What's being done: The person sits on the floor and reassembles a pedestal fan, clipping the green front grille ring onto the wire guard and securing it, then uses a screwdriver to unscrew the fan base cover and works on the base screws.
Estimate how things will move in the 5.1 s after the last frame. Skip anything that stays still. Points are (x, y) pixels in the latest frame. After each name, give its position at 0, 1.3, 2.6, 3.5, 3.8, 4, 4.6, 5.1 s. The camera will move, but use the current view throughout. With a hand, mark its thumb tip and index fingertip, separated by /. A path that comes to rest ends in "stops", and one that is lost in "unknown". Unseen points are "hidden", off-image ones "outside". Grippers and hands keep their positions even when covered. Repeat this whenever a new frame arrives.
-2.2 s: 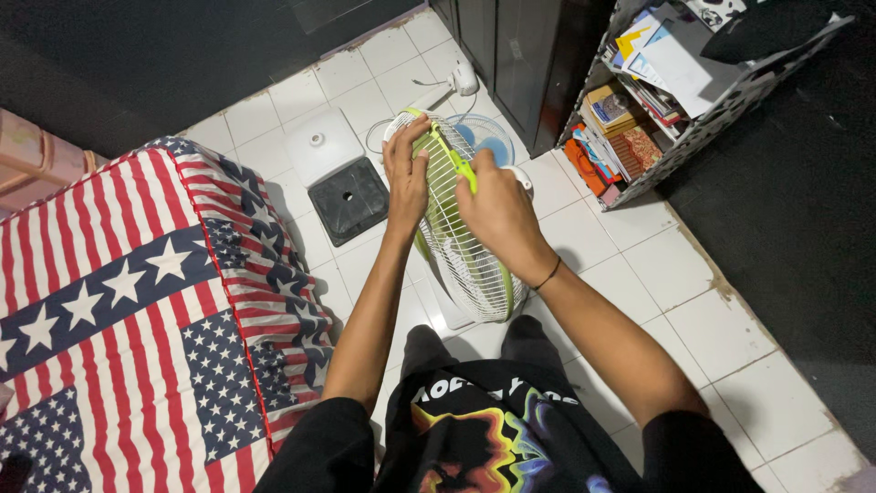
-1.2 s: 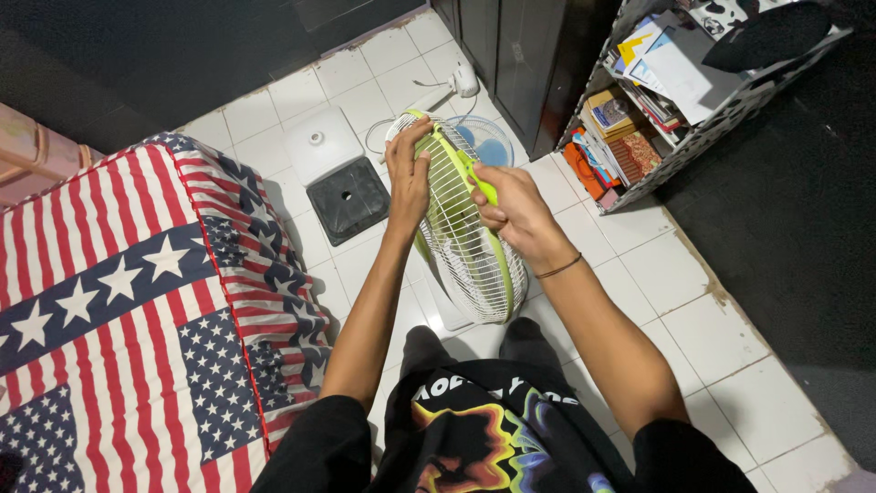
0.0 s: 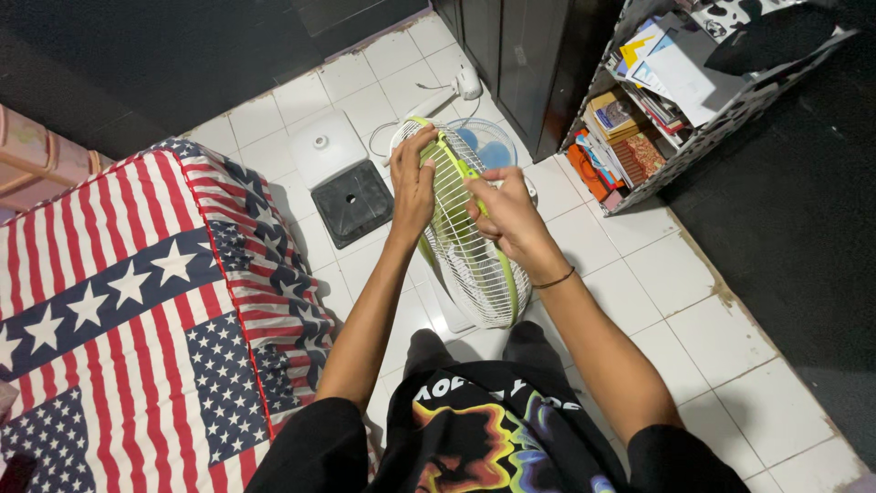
green-handled screwdriver: (464, 170) (465, 171) (482, 212) (527, 319) (594, 380) (609, 400) (544, 333) (536, 334)
grey fan power cord: hidden hidden hidden (549, 382) (549, 382) (549, 382) (556, 313) (553, 302)
left hand: (429, 164)/(435, 135) (430, 166)/(437, 138) (437, 185)/(439, 158) (527, 326)/(536, 311) (591, 396)/(591, 380) (623, 417)/(606, 399) (553, 341)/(542, 337) (545, 339)/(534, 336)
right hand: (470, 181)/(476, 183) (473, 195)/(488, 182) (482, 196)/(482, 203) (553, 349)/(565, 314) (632, 345)/(626, 345) (627, 356)/(628, 355) (585, 387)/(586, 382) (585, 360)/(585, 360)

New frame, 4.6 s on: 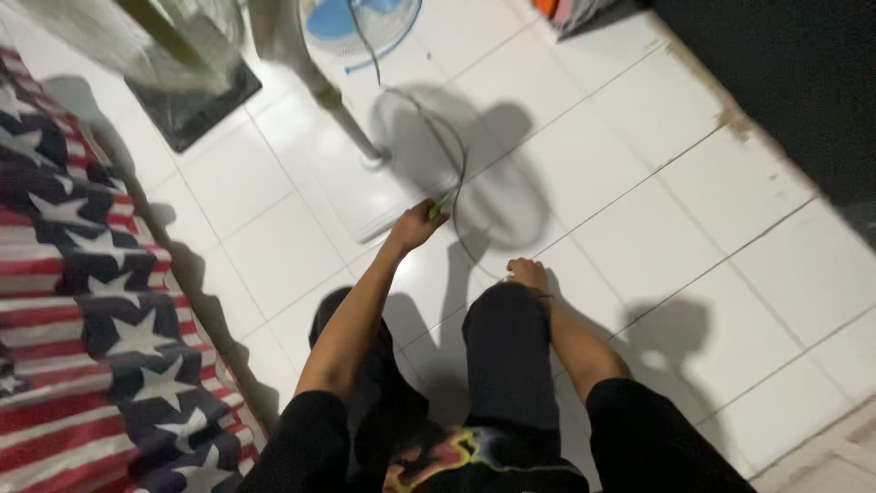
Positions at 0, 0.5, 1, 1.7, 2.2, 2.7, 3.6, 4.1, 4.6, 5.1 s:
green-handled screwdriver: (437, 210) (429, 213) (444, 195) hidden hidden outside outside outside (39, 10) (208, 112)
grey fan power cord: (460, 178) (451, 162) (448, 123) hidden outside outside hidden outside outside (428, 43)
left hand: (447, 219)/(436, 216) (440, 218)/(429, 216) (461, 202)/(431, 192) unknown
right hand: (506, 276)/(509, 270) (504, 240)/(506, 240) (575, 99)/(567, 97) unknown

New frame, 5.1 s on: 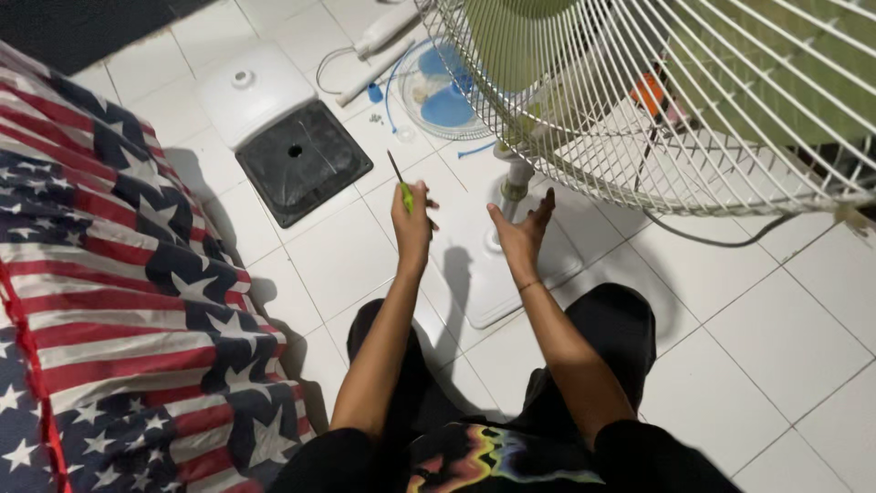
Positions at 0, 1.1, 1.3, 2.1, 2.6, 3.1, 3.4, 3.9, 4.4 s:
green-handled screwdriver: (405, 192) (413, 181) (410, 179) (409, 201) (370, 219) (348, 141) (364, 134) (373, 101) (388, 142)
green and white pedestal fan: (561, 116) (609, 80) (629, 71) (548, 157) stops
black square base plate: (301, 160) (301, 160) (301, 160) (301, 160) (301, 160) (301, 160) (301, 160) (301, 160) (294, 179)
left hand: (419, 179)/(424, 191) (427, 178)/(430, 187) (424, 176)/(428, 184) (402, 182)/(416, 189) (357, 204)/(376, 198) (274, 171)/(290, 171) (269, 141)/(275, 150) (295, 185)/(277, 181) (322, 225)/(289, 212)
right hand: (492, 208)/(551, 191) (558, 144)/(588, 123) (582, 132)/(609, 112) (529, 154)/(550, 152) (366, 237)/(373, 234) (356, 165)/(364, 165) (368, 150)/(380, 154) (377, 110)/(385, 108) (396, 155)/(396, 150)

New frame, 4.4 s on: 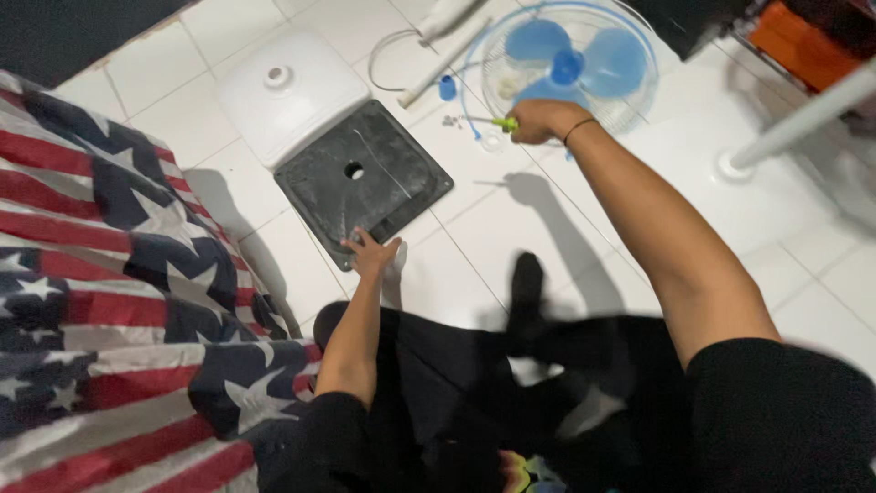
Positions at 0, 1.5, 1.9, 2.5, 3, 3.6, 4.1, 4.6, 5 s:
green-handled screwdriver: (502, 123) (482, 179) (449, 199) (432, 206) stops
black square base plate: (363, 182) (401, 195) (395, 200) (416, 204) (425, 220) stops
white square base cover: (290, 93) (290, 93) (290, 93) (290, 93) (290, 93) (305, 96) (308, 90) (308, 80) (292, 71)
left hand: (401, 237)/(355, 224) (388, 123)/(375, 125) (325, 148)/(307, 143) (326, 156)/(307, 146) (344, 146)/(315, 119) (302, 144)/(263, 176) (311, 152)/(286, 177) (296, 125)/(292, 150) (269, 107)/(272, 124)
right hand: (518, 140)/(512, 132) (491, 188)/(475, 165) (459, 208)/(442, 183) (442, 212)/(423, 181) (445, 210)/(426, 186) stops

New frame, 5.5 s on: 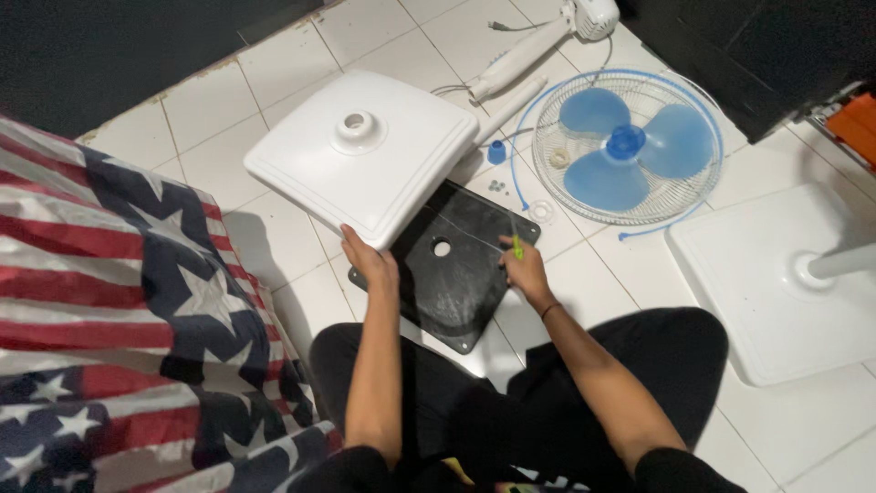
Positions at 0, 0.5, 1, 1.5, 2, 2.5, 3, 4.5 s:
green-handled screwdriver: (517, 244) (511, 262) (510, 286) (517, 291) (542, 268) (532, 233) (542, 251) (549, 243)
white square base cover: (363, 153) (441, 230) (450, 261) (459, 261) (456, 256) (450, 255) (453, 252) (466, 254)
left hand: (342, 229)/(346, 223) (417, 297)/(422, 286) (442, 319)/(427, 334) (398, 254)/(362, 255) (403, 270)/(365, 254) (399, 270)/(341, 282) (391, 248)/(348, 242) (404, 254)/(377, 262)
right hand: (505, 254)/(499, 240) (491, 248)/(493, 254) (496, 277)/(499, 281) (503, 294)/(509, 304) (525, 269)/(535, 279) (521, 241)/(535, 218) (520, 249)/(522, 264) (525, 242)/(532, 254)

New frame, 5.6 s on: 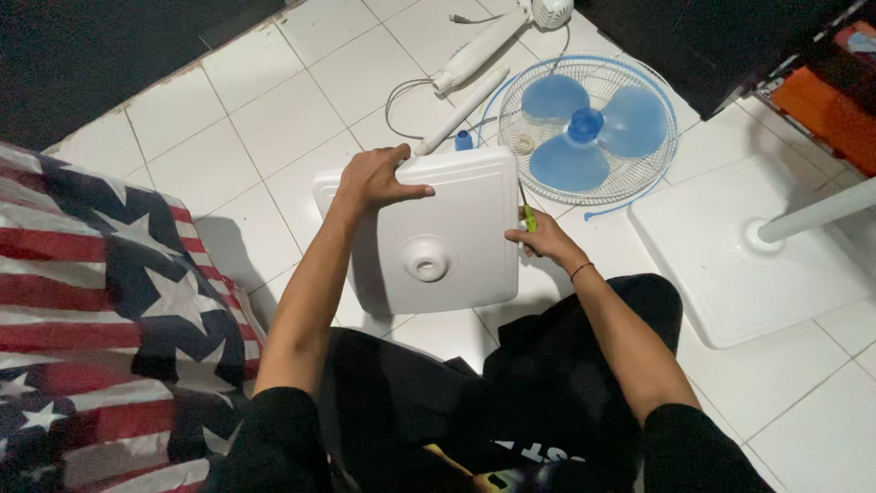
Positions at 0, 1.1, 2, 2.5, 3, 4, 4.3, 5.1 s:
green-handled screwdriver: (528, 218) (539, 187) (549, 240) (537, 252) (517, 238) (524, 232) (514, 190) (466, 166)
black square base plate: hidden hidden (438, 261) (432, 258) (416, 247) (403, 238) (406, 245) (407, 238)
white square base cover: (431, 236) (431, 232) (473, 287) (478, 305) (472, 285) (479, 280) hidden hidden
left hand: (429, 196)/(401, 166) (442, 253)/(403, 221) (447, 310)/(445, 278) (453, 327)/(455, 298) (448, 310)/(446, 284) (459, 290)/(436, 275) (477, 283)/(445, 242) (472, 276)/(446, 240)
right hand: (506, 235)/(510, 221) (516, 178)/(517, 196) (528, 251)/(525, 238) (522, 272)/(517, 246) (500, 251)/(506, 230) (507, 238)/(511, 239) (504, 194)/(507, 196) (467, 175)/(470, 169)

